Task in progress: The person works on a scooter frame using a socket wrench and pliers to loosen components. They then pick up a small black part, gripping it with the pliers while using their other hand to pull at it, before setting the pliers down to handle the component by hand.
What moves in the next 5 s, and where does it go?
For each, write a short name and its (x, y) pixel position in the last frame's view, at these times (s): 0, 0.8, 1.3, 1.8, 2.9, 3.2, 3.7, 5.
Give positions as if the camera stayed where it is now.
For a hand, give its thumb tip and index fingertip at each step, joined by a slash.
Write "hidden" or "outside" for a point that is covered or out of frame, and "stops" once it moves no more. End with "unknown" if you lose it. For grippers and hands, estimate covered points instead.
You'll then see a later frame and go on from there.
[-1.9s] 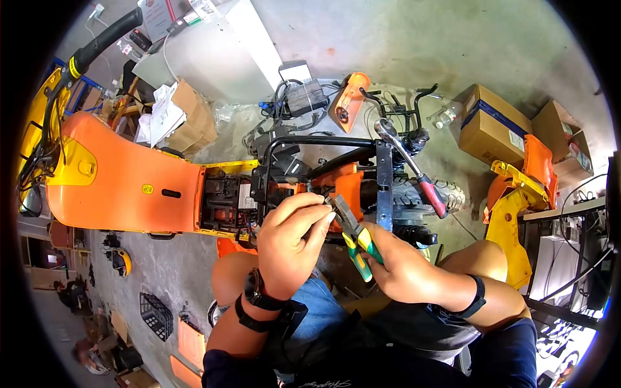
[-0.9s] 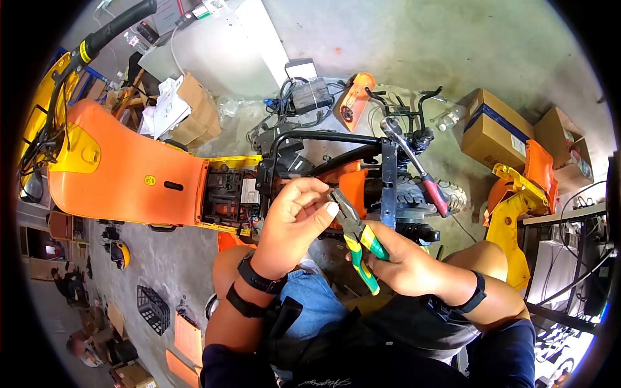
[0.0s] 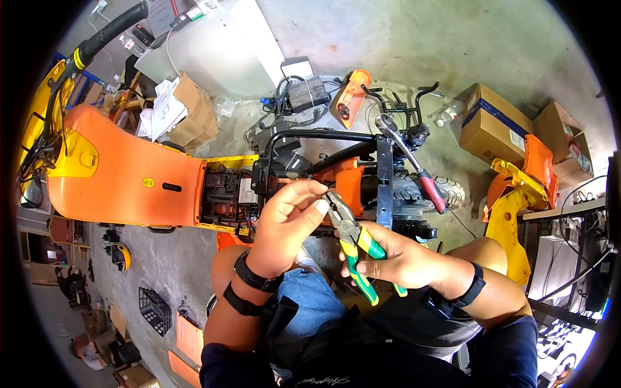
small dark metal clip: (327, 195) (330, 200) (334, 200) (330, 202) (335, 209) (332, 212) (325, 217) (332, 228)
left hand: (322, 204)/(325, 186) (324, 212)/(326, 191) (329, 213)/(330, 194) (329, 213)/(327, 194) (330, 214)/(325, 187) (332, 221)/(325, 196) (320, 222)/(317, 194) (327, 240)/(316, 200)
right hand: (356, 265)/(340, 239) (343, 271)/(331, 252) (344, 269)/(335, 255) (343, 268)/(332, 255) (359, 277)/(332, 252) (360, 276)/(337, 253) (365, 271)/(338, 251) (342, 283)/(334, 264)

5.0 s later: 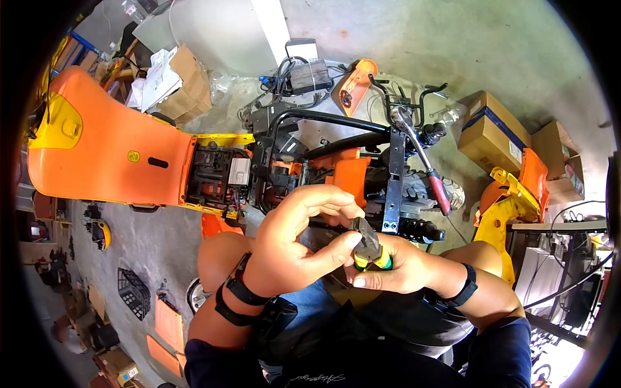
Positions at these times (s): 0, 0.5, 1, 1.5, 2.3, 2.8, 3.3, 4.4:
small dark metal clip: (353, 224) (353, 224) (354, 229) (360, 226) (362, 219) (358, 215) (357, 214) (365, 218)
left hand: (351, 239)/(346, 193) (349, 239)/(344, 194) (348, 244)/(345, 198) (355, 240)/(351, 199) (360, 234)/(349, 194) (355, 229)/(349, 193) (354, 229)/(350, 193) (364, 232)/(357, 195)
right hand: (355, 284)/(347, 262) (353, 282)/(346, 262) (351, 278)/(348, 264) (357, 274)/(343, 250) (359, 266)/(352, 249) (355, 266)/(358, 254) (352, 271)/(357, 265) (364, 266)/(345, 242)

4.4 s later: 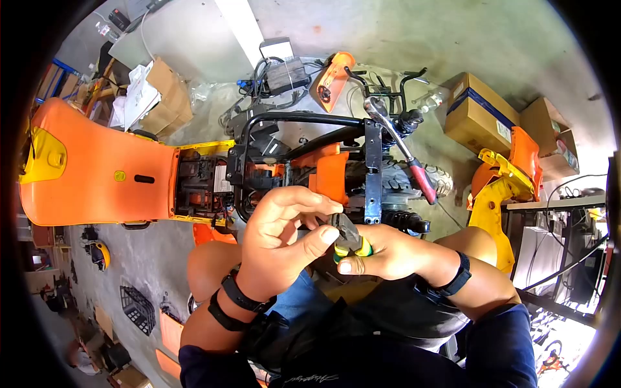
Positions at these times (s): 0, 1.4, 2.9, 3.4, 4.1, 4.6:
green and yellow pliers: (350, 242) (356, 242) (338, 264) (317, 266) (316, 243) (326, 242)
small dark metal clip: (335, 219) (337, 216) (321, 222) (294, 216) (297, 190) (304, 189)
left hand: (332, 236)/(319, 198) (339, 235)/(324, 196) (288, 186)/(339, 242) (253, 184)/(308, 242) (258, 192)/(342, 234) (358, 236)/(353, 249)
right hand: (340, 268)/(321, 244) (344, 266)/(328, 247) (332, 295)/(321, 286) (336, 306)/(305, 292) (329, 281)/(316, 292) (336, 277)/(322, 290)

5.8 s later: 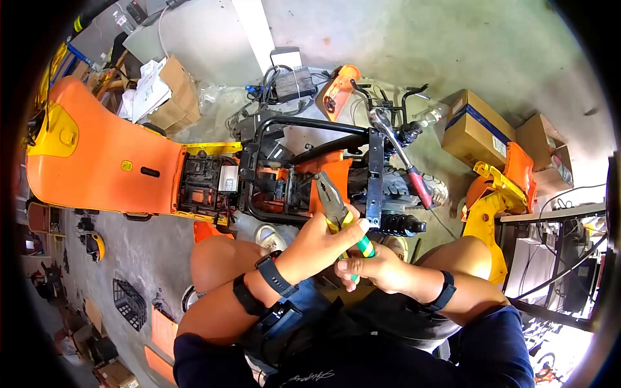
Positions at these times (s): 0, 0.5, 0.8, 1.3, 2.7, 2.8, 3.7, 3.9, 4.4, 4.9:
green and yellow pliers: (341, 221) (349, 210) (340, 234) (333, 231) (352, 247) (352, 247) (345, 248) stops
small dark metal clip: hidden hidden hidden hidden (323, 202) (323, 203) (319, 208) (318, 208) (316, 213) (294, 201)
left hand: (362, 222)/(360, 218) (360, 228)/(356, 215) (360, 261)/(352, 257) (356, 251)/(336, 245) (317, 211)/(331, 193) (319, 212)/(331, 195) (318, 220)/(326, 199) (316, 219)/(322, 197) (323, 223)/(327, 203) (296, 211)/(295, 186)
right hand: (340, 263)/(338, 266) (349, 258)/(343, 256) (337, 268)/(335, 263) (327, 247)/(325, 255) (362, 290)/(343, 279) (362, 290)/(343, 277) (363, 290)/(338, 266) (365, 290)/(334, 264) (365, 296)/(337, 270) (367, 293)/(335, 265)

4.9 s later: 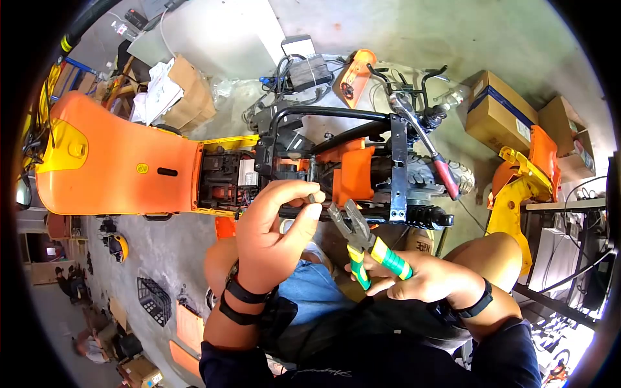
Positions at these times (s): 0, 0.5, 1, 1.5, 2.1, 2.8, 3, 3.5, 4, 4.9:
green and yellow pliers: (365, 245) (364, 238) (441, 171) (359, 208) (293, 255) (286, 257) (275, 251) (268, 249) (275, 251) (376, 174)
small dark metal clip: (310, 199) (329, 203) (277, 189) hidden hidden hidden hidden hidden hidden hidden
left hand: (314, 210)/(312, 183) (318, 210)/(320, 195) (258, 182)/(260, 167) (167, 262)/(169, 255) (258, 280)/(261, 285) (231, 230)/(229, 228) (231, 223)/(230, 222) (228, 224)/(230, 226) (241, 235)/(240, 236) (358, 149)/(355, 108)
right hand: (392, 293)/(358, 263) (386, 282)/(362, 258) (428, 247)/(406, 186) (364, 265)/(356, 228) (287, 289)/(302, 255) (281, 286)/(293, 260) (278, 274)/(275, 262) (266, 275)/(267, 261) (267, 279)/(263, 262) (384, 228)/(366, 212)

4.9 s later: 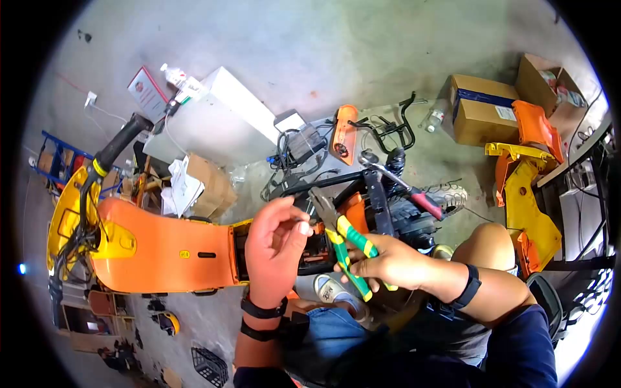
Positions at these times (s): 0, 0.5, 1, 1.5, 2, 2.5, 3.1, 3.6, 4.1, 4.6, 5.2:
green and yellow pliers: (340, 231) (367, 235) (359, 243) (353, 255) (353, 259) (350, 260) (350, 261) (351, 262) (350, 263) (344, 268) (331, 278)
small dark metal clip: hidden (327, 199) (308, 215) (309, 230) (315, 237) (314, 240) (314, 242) (315, 242) (314, 241) (316, 239) (319, 247)
left hand: (306, 224)/(297, 200) (321, 214)/(317, 197) (305, 219)/(308, 205) (306, 234)/(310, 221) (314, 241)/(316, 228) (313, 244)/(317, 233) (313, 246)/(318, 234) (313, 247)/(319, 236) (311, 243)/(318, 234) (277, 224)/(333, 226) (284, 228)/(321, 262)
right hand: (354, 267)/(341, 258) (385, 272)/(374, 264) (383, 282)/(364, 264) (382, 287)/(357, 257) (382, 288)/(357, 262) (370, 288)/(354, 258) (372, 291)/(352, 258) (372, 291)/(352, 261) (368, 294)/(351, 268) (360, 291)/(342, 276) (347, 303)/(337, 312)

